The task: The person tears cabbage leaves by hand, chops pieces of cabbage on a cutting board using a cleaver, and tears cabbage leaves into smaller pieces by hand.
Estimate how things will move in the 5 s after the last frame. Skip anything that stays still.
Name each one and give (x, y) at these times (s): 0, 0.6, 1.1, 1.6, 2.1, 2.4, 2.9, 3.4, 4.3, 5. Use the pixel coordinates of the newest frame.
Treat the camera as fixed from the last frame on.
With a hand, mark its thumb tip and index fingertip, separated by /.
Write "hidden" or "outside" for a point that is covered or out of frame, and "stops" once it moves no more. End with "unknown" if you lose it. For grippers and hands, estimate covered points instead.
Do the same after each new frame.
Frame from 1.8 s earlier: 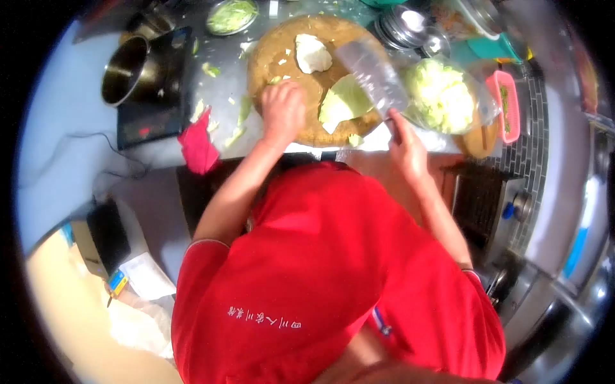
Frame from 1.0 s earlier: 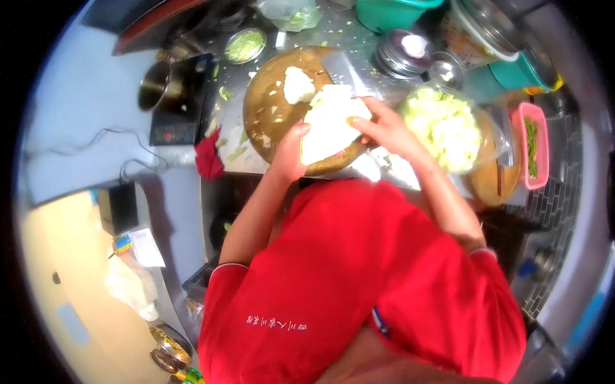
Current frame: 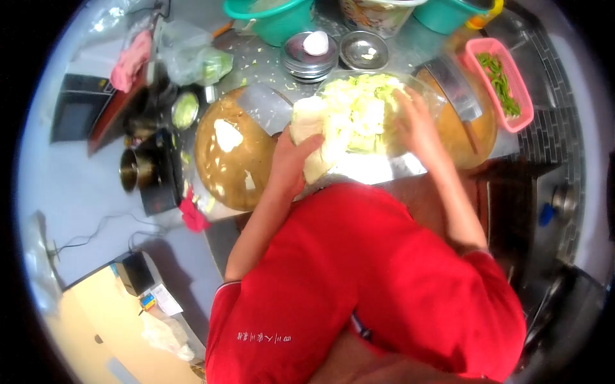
large cabbage wedge: (319, 132) (350, 157) (357, 137) (356, 119) (364, 121) (362, 102) (347, 96) (369, 110) (334, 98) (357, 113)
left hand: (321, 135)/(316, 118) (347, 156)/(352, 142) (350, 136)/(341, 117) (345, 124)/(345, 108) (362, 113)/(363, 107) (359, 102)/(351, 94) (349, 109)/(344, 93) (368, 112)/(366, 103) (344, 101)/(337, 92) (338, 89)/(352, 93)
right hand: (398, 116)/(399, 89) (352, 127)/(350, 135) (404, 85)/(402, 86) (388, 114)/(388, 95) (377, 101)/(367, 100) (391, 87)/(383, 85) (404, 135)/(405, 121) (369, 99)/(380, 90) (390, 110)/(391, 90) (363, 106)/(367, 102)

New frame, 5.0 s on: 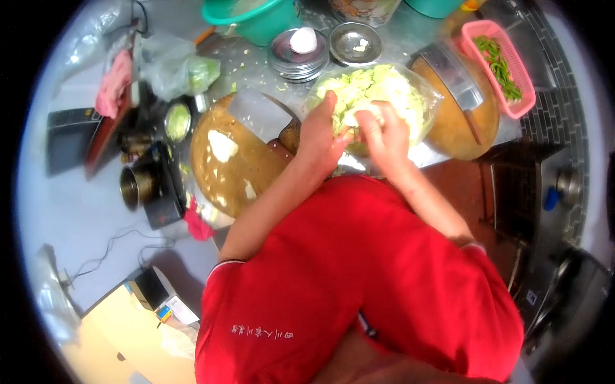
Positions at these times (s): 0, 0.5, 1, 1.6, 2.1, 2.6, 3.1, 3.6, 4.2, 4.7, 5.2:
cleaver with reddish wooden handle: (263, 119) (263, 119) (263, 119) (263, 119) (263, 119) (263, 119) (263, 119) (267, 120) (255, 142) (274, 142) (257, 146)
small pale cabbage chunk: (222, 146) (222, 146) (222, 146) (222, 146) (222, 146) (221, 144) (222, 167) (236, 169) (248, 174) stops
clear plastic bag of torn cabbage: (373, 106) (373, 106) (358, 111) (359, 120) (356, 122) (344, 129) (361, 123) stops
left hand: (330, 94)/(345, 97) (331, 134)/(330, 113) (315, 121)/(317, 118) (311, 115)/(315, 113) (309, 129)/(314, 126) (219, 138)/(209, 135) (217, 167)/(208, 152) (238, 175)/(233, 173) (217, 182)/(215, 177) stops
right hand: (358, 113)/(362, 107) (379, 121)/(378, 96) (382, 125)/(379, 114) (354, 139)/(344, 124) (344, 133)/(342, 109) (348, 125)/(349, 122) (275, 177)/(266, 161) (281, 161)/(268, 135) (284, 186)/(257, 171) (305, 190)/(278, 177) (290, 191)/(259, 176)

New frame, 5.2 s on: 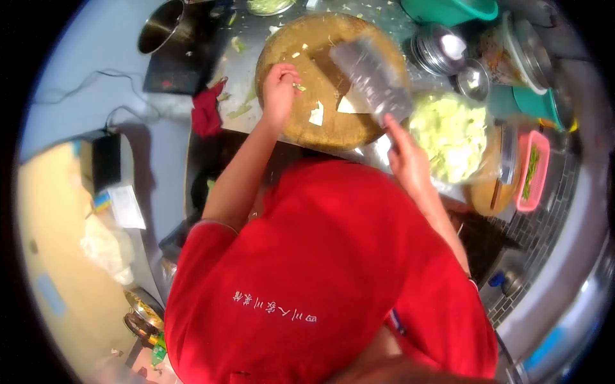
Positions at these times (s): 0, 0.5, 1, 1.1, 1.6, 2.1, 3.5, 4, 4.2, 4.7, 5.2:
cleaver with reddish wooden handle: (377, 86) (397, 70) (358, 69) stops
small pale cabbage chunk: (351, 104) (345, 77) (350, 93) (361, 102) (430, 97) (476, 133) (489, 138) (493, 142) (478, 142) (486, 143) (487, 147)
left hand: (295, 80)/(296, 74) (334, 87)/(336, 77) (335, 95)/(344, 93) (344, 100)/(351, 96) (423, 92)/(431, 91) (472, 130)/(474, 130) (485, 143)/(491, 127) (492, 146)/(497, 136) (469, 142)/(472, 136) (468, 135)/(481, 131) (483, 143)/(484, 131)
right hand: (391, 150)/(389, 118) (398, 121)/(407, 93) (366, 98)/(363, 83) (371, 102)/(367, 91) (486, 141)/(491, 133) (498, 169)/(503, 159) (490, 151)/(501, 140) (498, 155)/(508, 143) (497, 156)/(508, 145) (489, 151)/(497, 141) (493, 152)/(493, 140)

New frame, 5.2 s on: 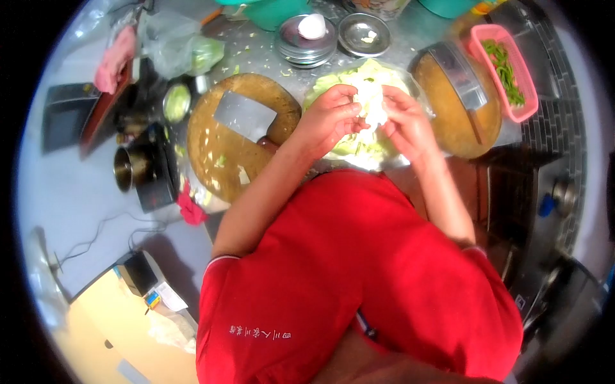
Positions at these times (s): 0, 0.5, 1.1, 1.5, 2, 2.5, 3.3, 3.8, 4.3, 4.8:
left hand: (357, 105)/(358, 90) (348, 113)/(359, 106) (309, 112)/(317, 103) (306, 104)/(305, 96) (343, 123)/(343, 112) (344, 147)/(352, 135) (368, 137)/(368, 110) (385, 116)/(383, 117) (396, 131)/(394, 120) (393, 120)/(395, 113)
right hand: (381, 103)/(377, 89) (396, 108)/(392, 97) (382, 133)/(377, 124) (420, 122)/(432, 108) (419, 97)/(417, 81) (415, 112)/(416, 94) (377, 122)/(373, 119) (407, 150)/(393, 146) (391, 134)/(387, 125) (397, 116)/(395, 99)

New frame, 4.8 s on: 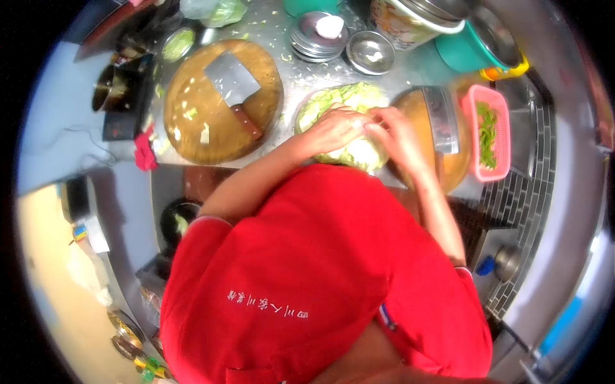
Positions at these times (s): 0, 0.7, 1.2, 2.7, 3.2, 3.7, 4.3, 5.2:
clear plastic bag of torn cabbage: (344, 125) (344, 125) (347, 123) (354, 122) (353, 112) (356, 116) (354, 122) (347, 122)
left hand: (364, 129)/(368, 124) (357, 114)/(362, 109) (363, 106)/(359, 113) (360, 122)/(363, 120) (357, 131)/(360, 128) (356, 120)/(357, 117) (351, 106)/(350, 106) (364, 113)/(363, 112)
right hand: (369, 124)/(374, 110) (380, 107)/(381, 107) (364, 121)/(362, 118) (379, 116)/(381, 119) (367, 118)/(372, 120) (374, 114)/(377, 115) (383, 119)/(387, 121) (370, 110)/(370, 112)

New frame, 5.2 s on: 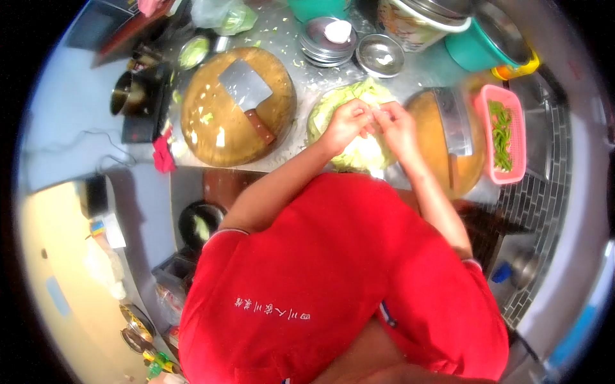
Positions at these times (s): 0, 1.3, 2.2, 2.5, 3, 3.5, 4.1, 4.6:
left hand: (371, 115)/(370, 114) (369, 112)/(367, 114) (362, 128)/(360, 127) (359, 140)/(358, 137) (362, 136)/(361, 129) (362, 134)/(359, 127) (362, 134)/(359, 130) (362, 129)/(361, 120)
right hand: (377, 112)/(378, 114) (373, 120)/(373, 118) (369, 129)/(372, 127) (368, 138)/(366, 135) (370, 137)/(368, 133) (372, 138)/(370, 134) (373, 137)/(372, 130) (385, 122)/(382, 119)

